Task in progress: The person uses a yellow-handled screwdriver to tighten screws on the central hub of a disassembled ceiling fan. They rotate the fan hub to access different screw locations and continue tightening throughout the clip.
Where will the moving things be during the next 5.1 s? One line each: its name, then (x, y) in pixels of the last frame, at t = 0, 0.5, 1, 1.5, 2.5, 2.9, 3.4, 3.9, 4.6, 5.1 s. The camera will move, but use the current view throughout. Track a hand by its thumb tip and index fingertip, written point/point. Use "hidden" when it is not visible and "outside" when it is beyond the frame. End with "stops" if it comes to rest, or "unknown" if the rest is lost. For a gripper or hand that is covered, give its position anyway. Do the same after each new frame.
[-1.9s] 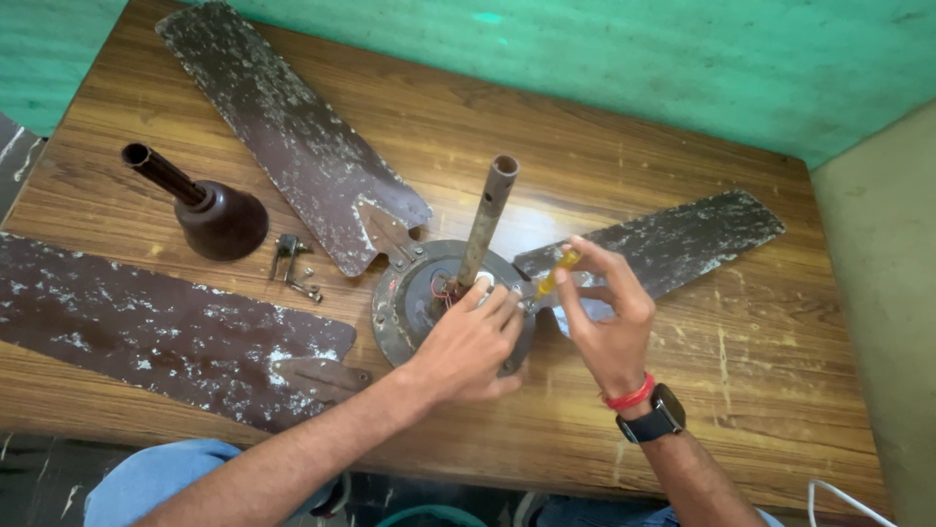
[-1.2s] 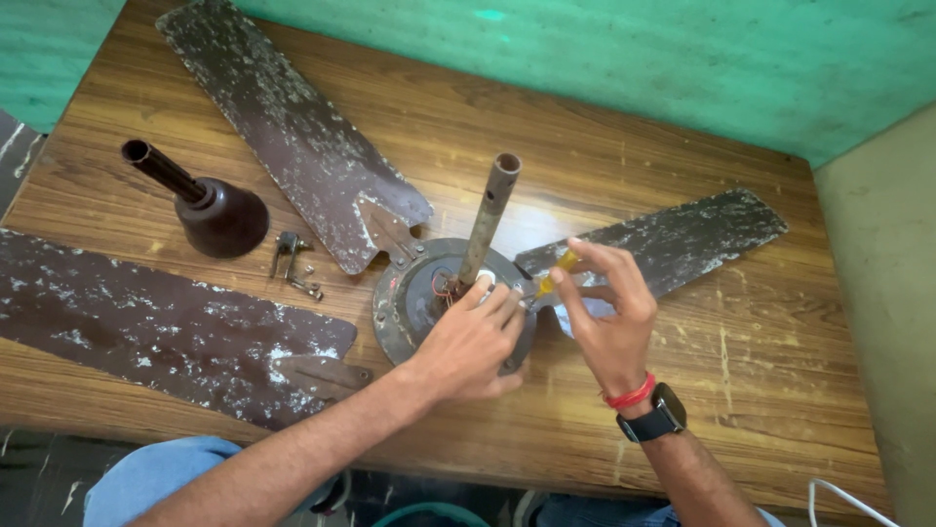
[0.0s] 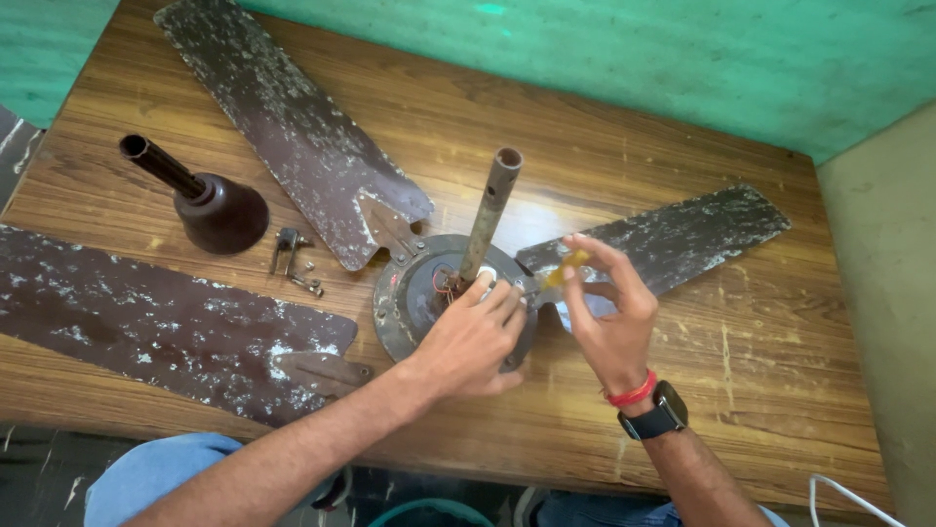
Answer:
yellow-handled screwdriver: (554, 278) (596, 266) (563, 301) (569, 290) (573, 290) (574, 291) hidden hidden hidden hidden
worn brown fan blade: (664, 244) (664, 244) (664, 244) (664, 244) (664, 244) (664, 244) (664, 244) (665, 253) (683, 246) (686, 251)
small metal screw: hidden (530, 294) (528, 292) (530, 284) (521, 310) (384, 181) hidden hidden hidden hidden
left hand: (520, 373)/(507, 305) (520, 372)/(505, 307) (523, 368)/(509, 302) (529, 375)/(513, 293) (500, 334)/(517, 310) (378, 187)/(378, 181) (286, 232)/(296, 228) (302, 248)/(296, 234) (425, 235)/(438, 218) (458, 280)/(489, 238)
right hand: (570, 271)/(575, 238) (604, 269)/(582, 241) (542, 302)/(531, 287) (544, 294)/(536, 278) (533, 320)/(521, 309) (549, 290)/(544, 280) (551, 301)/(547, 290) (563, 309)/(535, 268) (584, 308)/(565, 270) (579, 292)/(563, 251)

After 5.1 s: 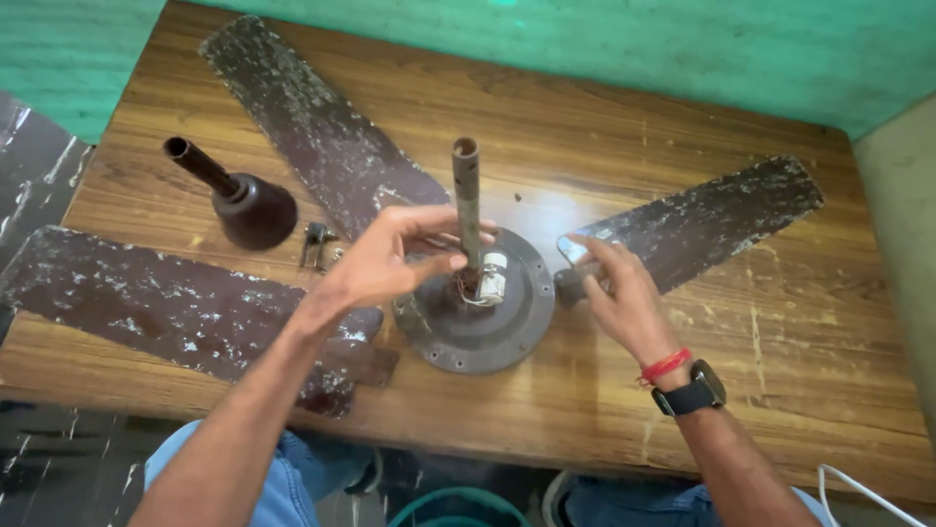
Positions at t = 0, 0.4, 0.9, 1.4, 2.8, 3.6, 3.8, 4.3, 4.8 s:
yellow-handled screwdriver: hidden hidden hidden hidden (524, 329) (489, 219) (497, 223) (479, 218) (476, 218)
ceiling fan hub with rod: (474, 296) (473, 290) (476, 287) (516, 289) (513, 302) stops
left hand: (461, 265)/(490, 223) (476, 253)/(487, 216) (479, 243)/(486, 205) (516, 247)/(526, 205) (510, 343)/(522, 330) (482, 244)/(479, 224) (486, 246)/(488, 226) (441, 273)/(453, 244) (439, 276)/(454, 240)
right hand: (589, 278)/(572, 237) (545, 295)/(547, 303) (552, 290)/(553, 302) (590, 282)/(593, 301) (528, 338)/(535, 315) (517, 236)/(516, 199) (497, 228)/(499, 189) (491, 221)/(496, 184) (497, 215)/(492, 186)

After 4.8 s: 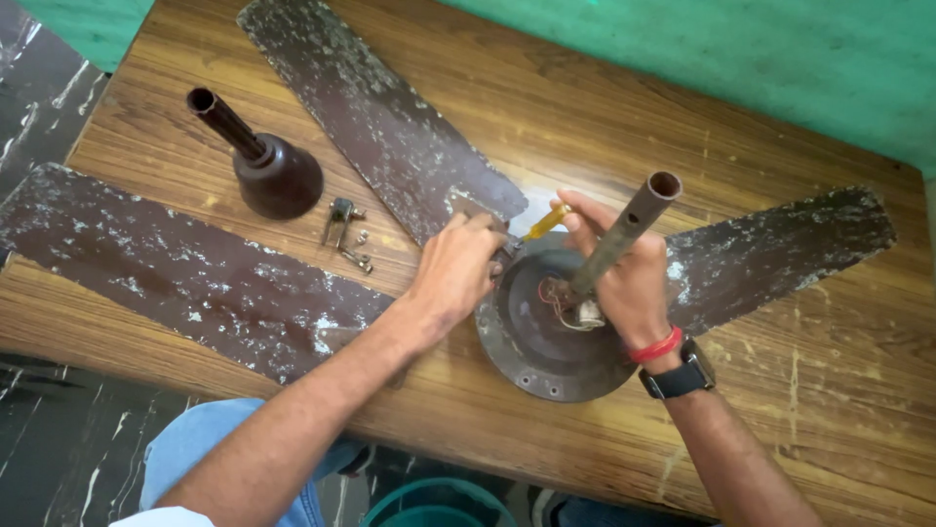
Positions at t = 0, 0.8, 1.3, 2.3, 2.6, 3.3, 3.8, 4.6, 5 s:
yellow-handled screwdriver: (543, 225) (541, 224) (530, 208) (530, 207) (527, 216) (529, 207) (528, 207) (528, 204) (522, 226)
left hand: (480, 276)/(501, 240) (525, 231)/(543, 214) (524, 225)/(534, 199) (527, 229)/(530, 195) (516, 230)/(533, 192) (515, 232)/(539, 199) (520, 232)/(537, 201) (523, 231)/(538, 207) (481, 264)/(501, 226)
right hand: (567, 226)/(566, 193) (561, 229)/(555, 191) (737, 200)/(735, 170) (621, 161)/(623, 141) (539, 195)/(532, 178) (535, 223)/(544, 194) (534, 222)/(539, 194) (526, 216)/(536, 188) (520, 213)/(527, 191)

